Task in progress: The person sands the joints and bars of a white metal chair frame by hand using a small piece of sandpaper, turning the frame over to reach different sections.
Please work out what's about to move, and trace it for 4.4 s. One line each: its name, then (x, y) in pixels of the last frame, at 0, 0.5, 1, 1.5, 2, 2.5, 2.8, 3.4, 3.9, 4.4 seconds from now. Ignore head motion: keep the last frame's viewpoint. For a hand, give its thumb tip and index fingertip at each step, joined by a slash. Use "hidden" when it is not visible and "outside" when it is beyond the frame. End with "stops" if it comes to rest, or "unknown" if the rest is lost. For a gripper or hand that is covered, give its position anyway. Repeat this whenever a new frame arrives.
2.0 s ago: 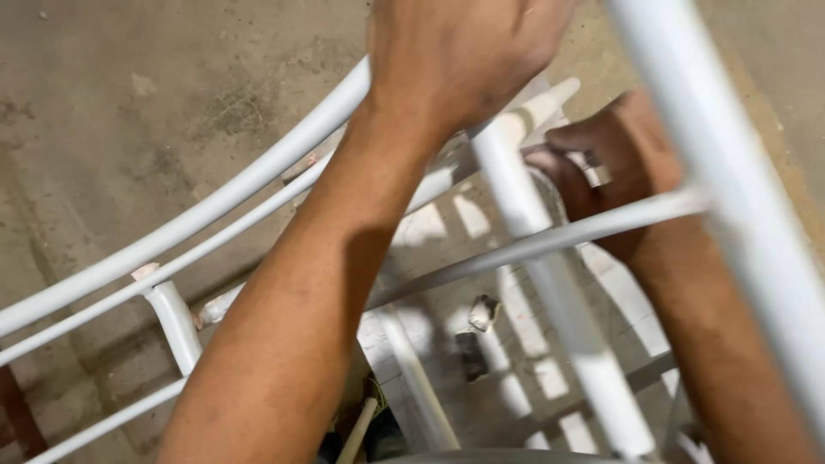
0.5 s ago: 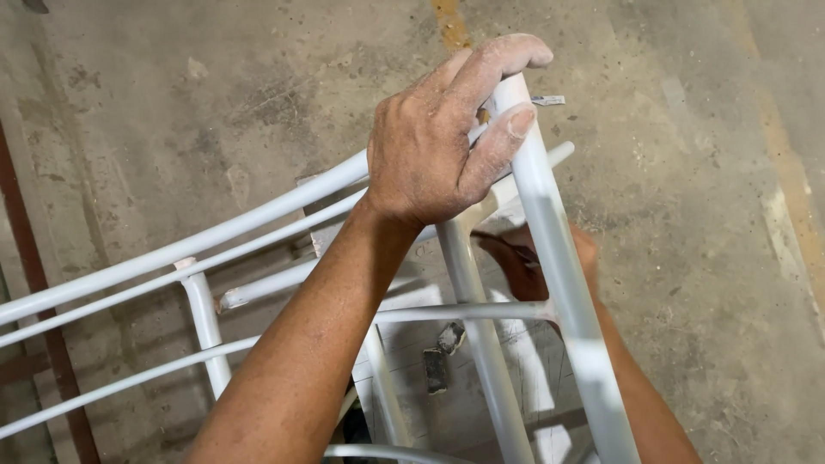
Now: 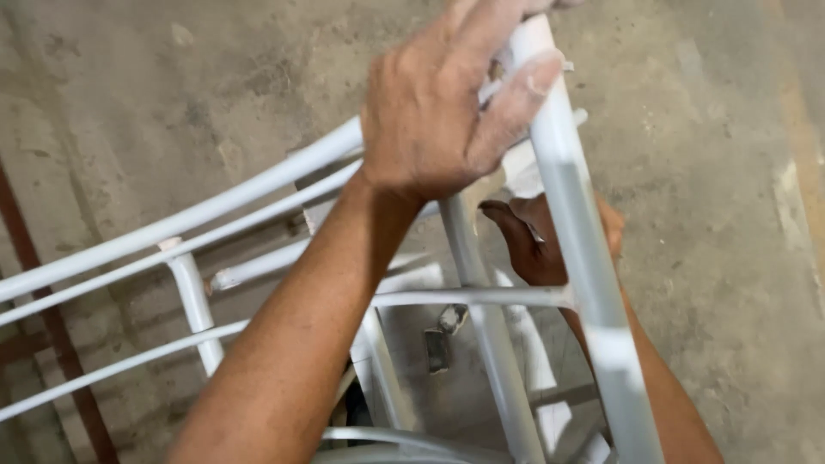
folded reddish sandpaper strip: (487, 205) (489, 217) (483, 214) (478, 212) (472, 218) (474, 223) (468, 221) (460, 217) (455, 216) (462, 212)
left hand: (528, 78)/(536, 12) (536, 88)/(532, 16) (538, 82)/(527, 43) (519, 90)/(520, 24) (524, 72)/(514, 36) (521, 75)/(518, 28) (525, 78)/(520, 33) (513, 69)/(517, 27) (505, 69)/(499, 30) (504, 72)/(500, 33)
right hand: (484, 214)/(515, 216) (465, 218)/(482, 226) (510, 231)/(538, 229) (476, 222)/(500, 224) (541, 212)/(569, 227) (526, 209)/(549, 212) (471, 217)/(494, 226) (479, 192)/(499, 198) (473, 209)/(484, 212) (502, 211)/(516, 213)

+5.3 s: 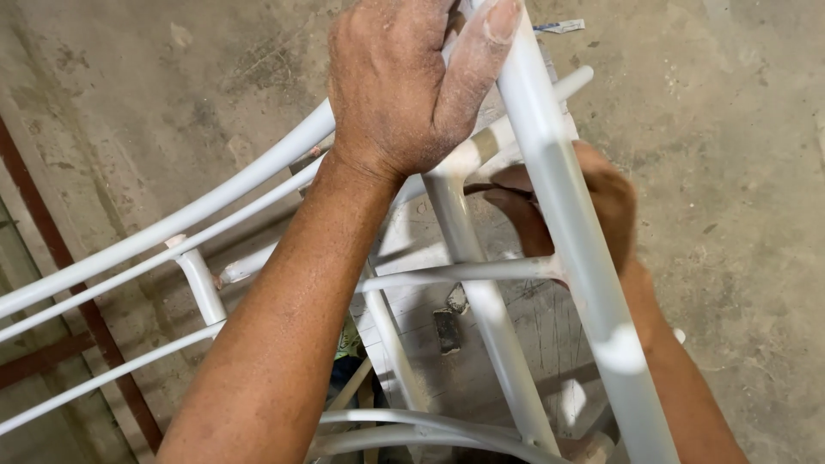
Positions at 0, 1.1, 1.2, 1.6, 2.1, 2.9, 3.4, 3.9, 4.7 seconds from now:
white metal chair frame: (374, 284) (348, 292) (356, 288) (343, 271) (366, 274) (281, 330) (282, 356) outside (133, 395)
folded reddish sandpaper strip: (477, 188) (482, 186) (483, 186) (483, 188) (481, 182) (493, 188) (495, 183) (736, 295) (566, 235)
left hand: (494, 27)/(485, 1) (507, 28)/outside (508, 30)/outside (500, 33)/outside (509, 29)/outside (524, 36)/outside (519, 31)/outside (452, 47)/outside (343, 133)/(330, 138)
right hand: (515, 175)/(531, 167) (533, 165)/(560, 165) (550, 159)/(578, 161) (586, 158)/(610, 161) (606, 147)/(622, 154) (496, 201)/(487, 192) (498, 202)/(502, 196) (754, 356)/(766, 316) (547, 376)/(538, 282)

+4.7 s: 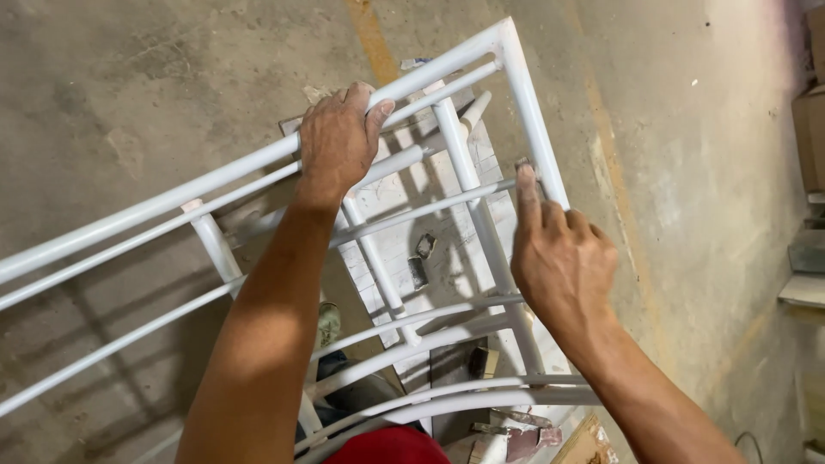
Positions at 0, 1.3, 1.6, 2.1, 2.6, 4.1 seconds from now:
white metal chair frame: (355, 233) (412, 252) (426, 250) (426, 250) (426, 250) (417, 205)
folded reddish sandpaper strip: (523, 165) (527, 351) (527, 351) (527, 351) hidden hidden
small worn gray sandpaper piece: (425, 245) (425, 245) (425, 245) (420, 233) (538, 322) (456, 133)
left hand: (389, 106)/(369, 111) (368, 133)/(352, 106) (424, 248)/(423, 231) (434, 249)/(425, 238) (521, 319)/(518, 320) (450, 49)/(428, 75)
right hand: (536, 219)/(533, 171) (490, 392)/(495, 387) (492, 409)/(505, 401) (590, 420)/(596, 412) (582, 336)/(587, 298) (465, 140)/(463, 136)

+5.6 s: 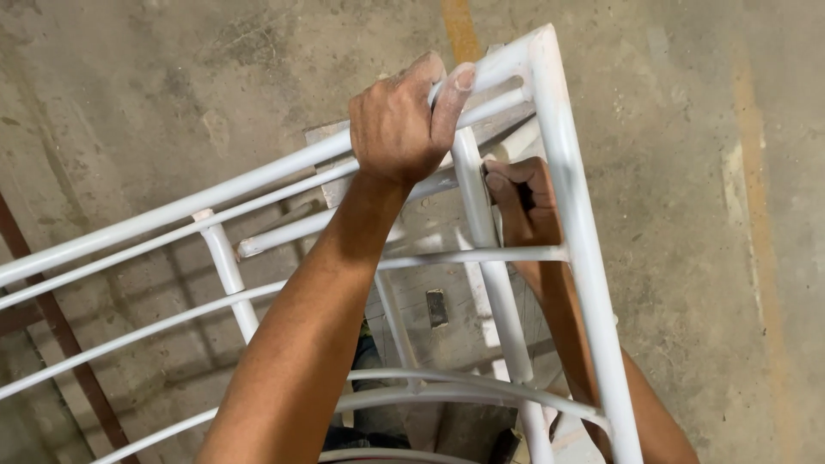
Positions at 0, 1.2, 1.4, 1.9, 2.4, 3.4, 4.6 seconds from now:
white metal chair frame: (389, 263) (377, 257) stops
small worn gray sandpaper piece: (489, 164) (484, 148) (486, 153) (485, 153) (484, 154) (494, 154) (494, 184)
right hand: (501, 166)/(500, 180) (504, 164)/(485, 152) (501, 158)/(489, 148) (510, 150)/(489, 137) (511, 135)/(488, 128) (501, 179)/(501, 168) (498, 188)/(508, 177)

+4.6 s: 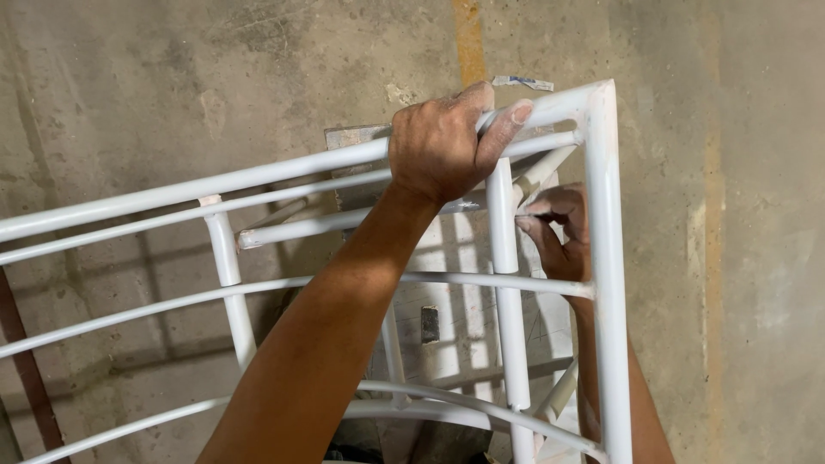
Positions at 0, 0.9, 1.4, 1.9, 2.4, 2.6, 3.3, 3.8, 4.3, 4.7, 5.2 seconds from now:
white metal chair frame: (411, 277) (409, 277) (411, 277) (411, 274) (410, 277) (413, 280) (407, 260) (413, 279) stops
small worn gray sandpaper piece: (521, 214) (520, 211) (548, 201) (524, 183) (516, 180) (521, 182) (511, 144) (518, 184) (518, 184) (538, 173) (532, 183)
left hand: (526, 109)/(486, 129) (523, 109)/(485, 131) (521, 110)/(487, 125) (523, 109)/(484, 129) (523, 110)/(485, 132) (522, 114)/(488, 126) (519, 102)/(497, 90) (524, 107)/(484, 130) stops
right hand: (522, 218)/(534, 209) (526, 212)/(536, 211) (559, 200)/(563, 198) (524, 226)/(521, 208) (533, 206)/(520, 192) (523, 208)/(514, 195) (533, 191)/(523, 177) (534, 202)/(528, 197) (540, 198)/(531, 191) (543, 197)/(538, 182) (532, 219)/(529, 189)

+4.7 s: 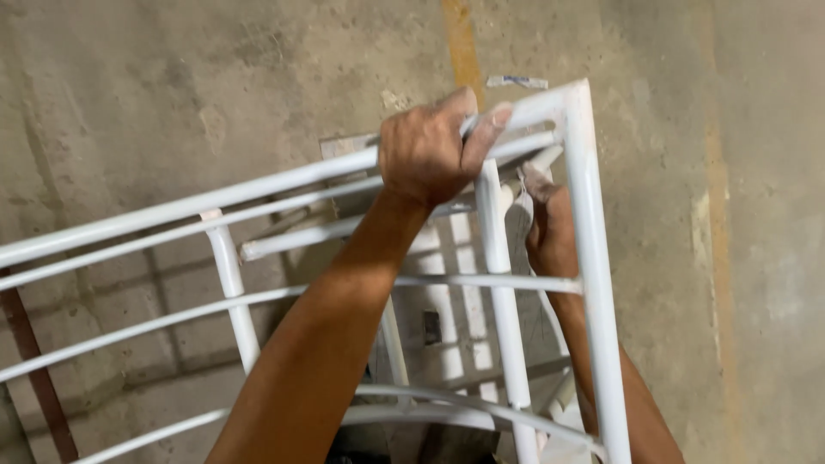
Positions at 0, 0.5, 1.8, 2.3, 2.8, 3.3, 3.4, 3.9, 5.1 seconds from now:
small worn gray sandpaper piece: (526, 173) (520, 182) (530, 204) (509, 197) (511, 200) (510, 200) (509, 193) (506, 192) (503, 172)
right hand: (532, 195)/(526, 182) (523, 218)/(518, 189) (532, 212)/(529, 199) (512, 208)/(514, 208) (512, 221)/(511, 218) (511, 208)/(510, 194) (513, 203)/(510, 196) (515, 205)/(516, 210) (509, 173)/(506, 172)

